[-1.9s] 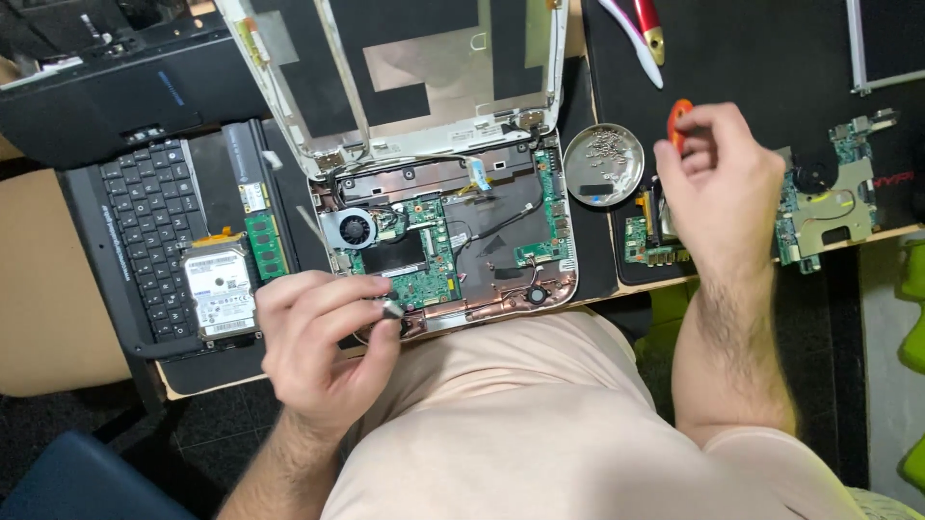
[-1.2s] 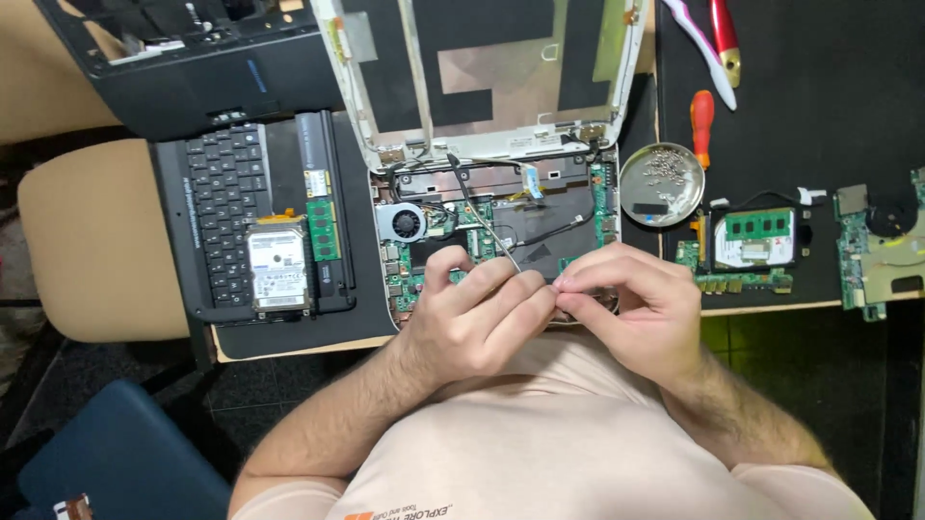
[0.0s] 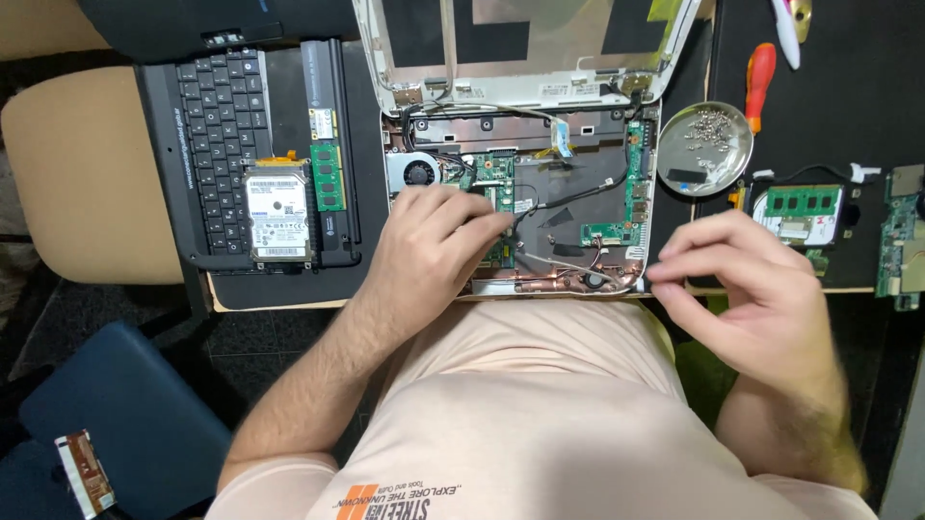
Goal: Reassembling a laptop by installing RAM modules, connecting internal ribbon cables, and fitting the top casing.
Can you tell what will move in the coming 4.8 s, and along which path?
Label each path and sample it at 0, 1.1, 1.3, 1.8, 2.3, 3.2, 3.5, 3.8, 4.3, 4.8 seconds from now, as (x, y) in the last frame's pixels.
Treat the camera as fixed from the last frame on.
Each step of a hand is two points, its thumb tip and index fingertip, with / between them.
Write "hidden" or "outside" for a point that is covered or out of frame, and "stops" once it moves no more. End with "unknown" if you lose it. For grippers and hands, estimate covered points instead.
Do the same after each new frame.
thin gray connector cable: (567, 266) (542, 273) stops
left hand: (496, 225)/(505, 219) (474, 258)/(470, 270) (484, 263)/(475, 266) (480, 264)/(476, 267) (480, 258)/(481, 265) (484, 263)/(472, 268) (479, 262)/(463, 264) stops
right hand: (655, 278)/(651, 273) (625, 256)/(613, 252) (623, 259)/(613, 253) (621, 259)/(610, 253) (622, 257)/(612, 251) (622, 254)/(619, 238) (619, 252)/(614, 239) (619, 251)/(615, 240) (619, 246)/(615, 239) (615, 251)/(624, 232)

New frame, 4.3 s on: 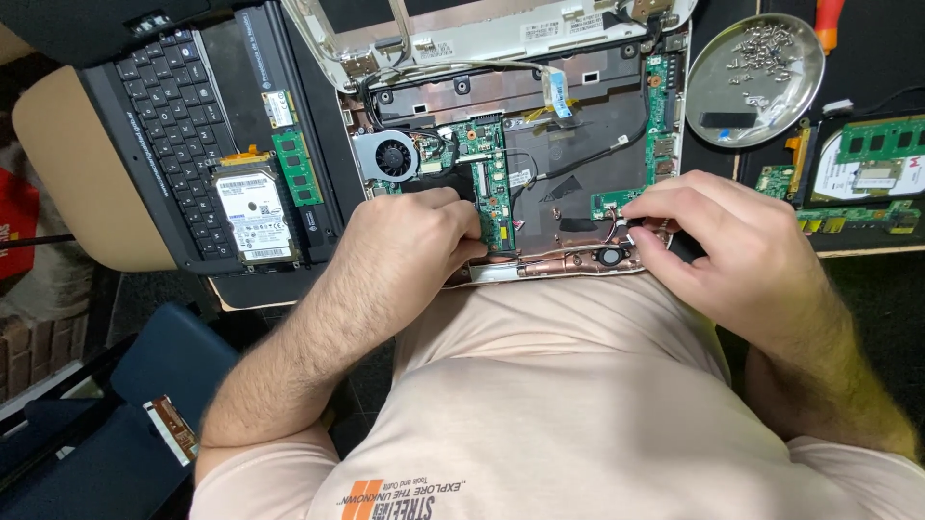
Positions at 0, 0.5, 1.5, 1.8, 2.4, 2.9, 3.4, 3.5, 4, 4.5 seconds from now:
thin gray connector cable: (545, 253) (547, 252) (621, 223) stops
left hand: (483, 245)/(459, 242) (474, 244)/(451, 249) (615, 201)/(594, 206) (615, 198)/(597, 206) (616, 203)/(593, 212) (613, 208)/(594, 213) (612, 203)/(597, 210) (616, 203)/(597, 209) (611, 205)/(610, 186) (604, 204)/(597, 188)
right hand: (637, 220)/(631, 213) (634, 221)/(644, 200) (648, 203)/(643, 209) (652, 198)/(649, 207) (651, 200)/(649, 208) (648, 202)/(649, 211) (642, 201)/(649, 208) (641, 198)/(652, 210) (641, 196)/(659, 216) (636, 208)/(671, 205)

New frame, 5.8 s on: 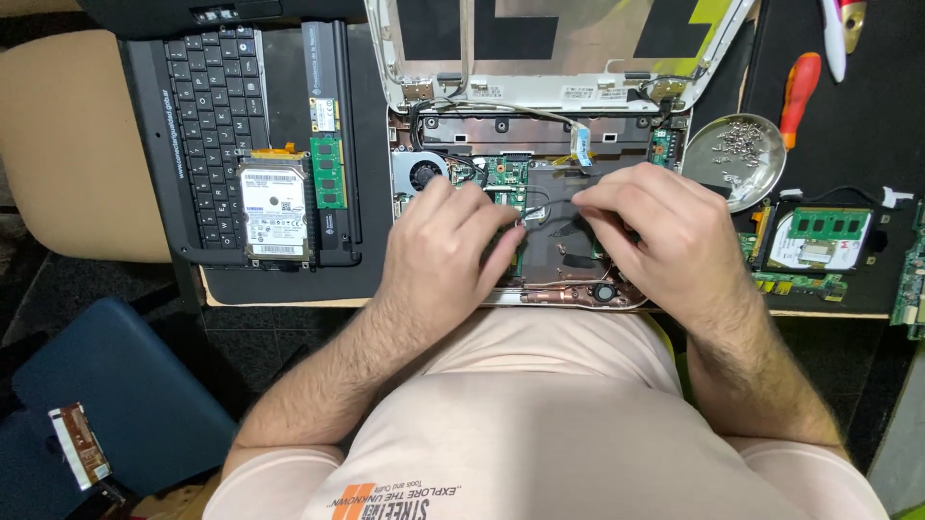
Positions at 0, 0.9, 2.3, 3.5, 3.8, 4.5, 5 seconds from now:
black internal cable: (567, 204) (607, 191) stops
left hand: (522, 225)/(510, 219) (512, 172)/(502, 173) (514, 177)/(499, 175) (520, 196)/(519, 181) (506, 206)/(506, 177) (502, 223)/(500, 191) (410, 231)/(400, 246)
right hand: (583, 199)/(583, 200) (562, 215)/(553, 210) (545, 219)/(544, 229) (541, 194)/(539, 188) (531, 202)/(525, 185) (540, 187)/(528, 191) (563, 254)/(572, 256)

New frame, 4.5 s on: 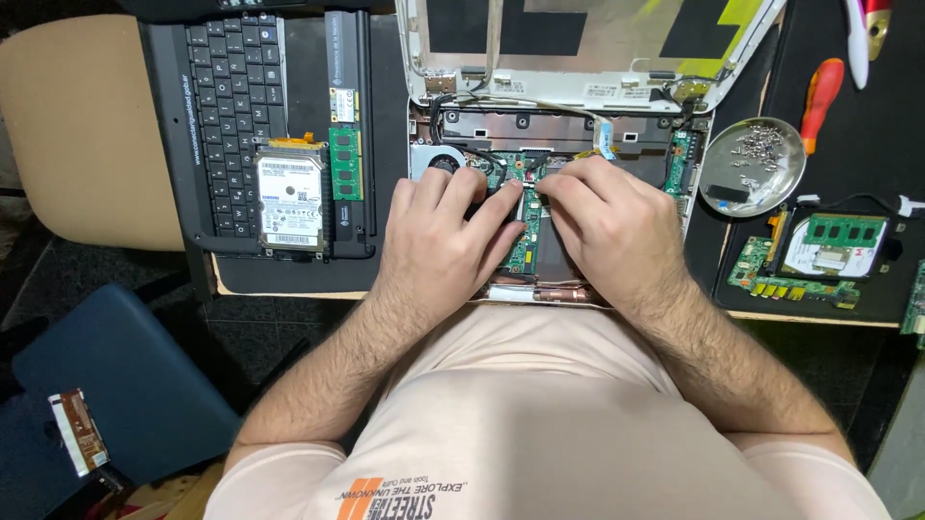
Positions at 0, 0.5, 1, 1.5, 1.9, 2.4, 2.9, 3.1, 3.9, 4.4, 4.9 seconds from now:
left hand: (518, 217)/(517, 185) (427, 221)/(415, 237) (450, 311)/(413, 291) (425, 289)/(410, 293) (437, 294)/(411, 290) (434, 297)/(416, 235) (423, 296)/(423, 230) (420, 298)/(425, 230) (439, 294)/(426, 233) (461, 269)/(431, 223) (483, 262)/(466, 243)
right hand: (556, 182)/(544, 187) (577, 251)/(586, 253) (638, 295)/(667, 284) (634, 312)/(663, 284) (636, 310)/(672, 279) (635, 314)/(673, 269) (652, 313)/(678, 284) (649, 309)/(682, 288) (650, 309)/(654, 254) (650, 310)/(675, 259) (553, 294)/(593, 200)

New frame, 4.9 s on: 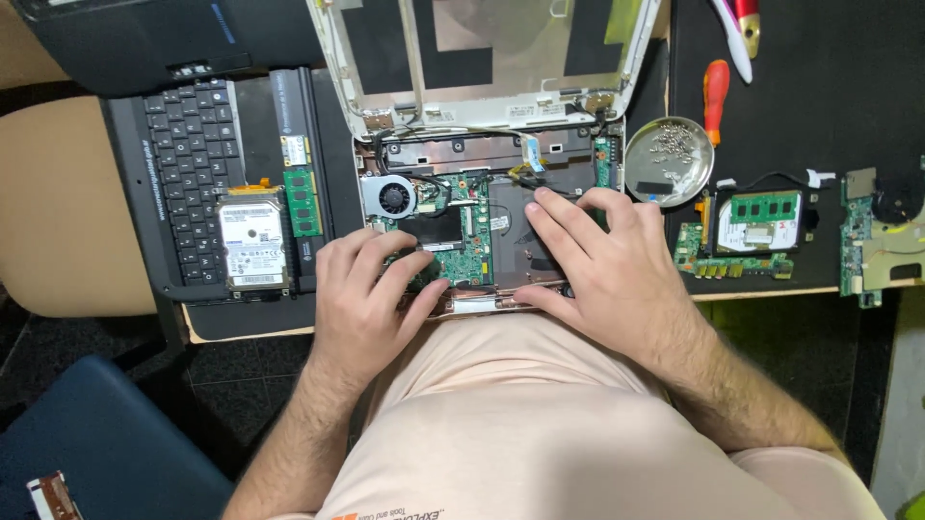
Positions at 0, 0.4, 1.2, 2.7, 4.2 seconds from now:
black laptop top casing: (173, 36) (173, 36) (173, 36) (173, 36) (199, 102)
left hand: (442, 275)/(423, 258) (445, 269)/(430, 256) (389, 279)/(384, 268) (268, 193)/(241, 183) (243, 194)/(146, 146)
right hand: (512, 297)/(533, 205) (514, 289)/(526, 219) (610, 247)/(605, 248) (611, 249)/(592, 255) (580, 261)/(589, 222)

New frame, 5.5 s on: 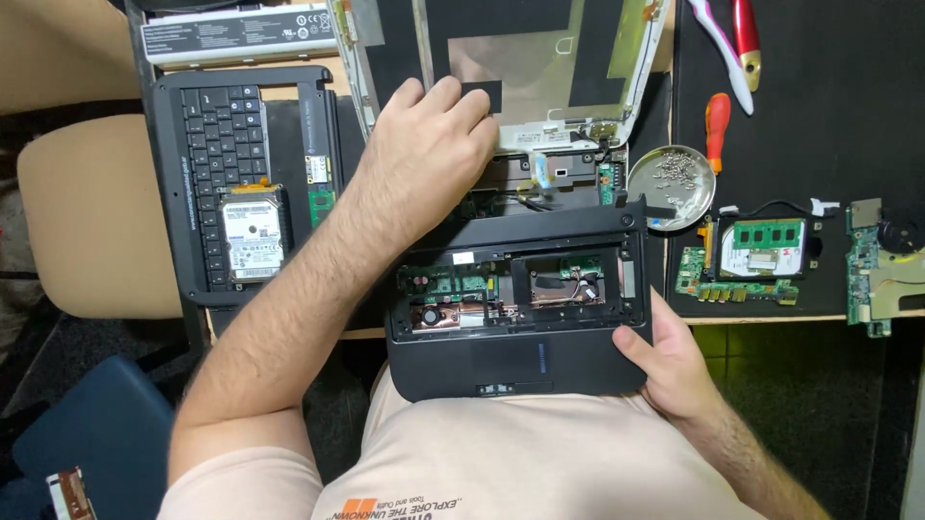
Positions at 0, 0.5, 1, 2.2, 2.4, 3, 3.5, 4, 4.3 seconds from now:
black laptop top casing: (520, 300) (517, 261) (515, 260) (508, 269) (511, 269) (509, 256) (514, 242) (499, 245) (496, 243)
display cable with blue tag: (530, 155) (527, 147) (518, 148) (543, 156) (543, 158) (531, 118) (528, 132) stops
left hand: (461, 124)/(464, 151) (435, 131)/(416, 140) (423, 195)/(410, 194) (523, 135)/(522, 142) (518, 132)/(520, 143) (514, 121)/(510, 119) (446, 159)/(438, 156) (384, 246)/(364, 239) (385, 239)/(368, 238)
right hand: (618, 328)/(615, 274) (616, 287)/(620, 226) (615, 285)/(620, 223) (613, 289)/(613, 229) (614, 291)/(611, 230) (612, 284)/(611, 220) (597, 277)/(654, 193) (588, 289)/(621, 212) (536, 350)/(522, 267)

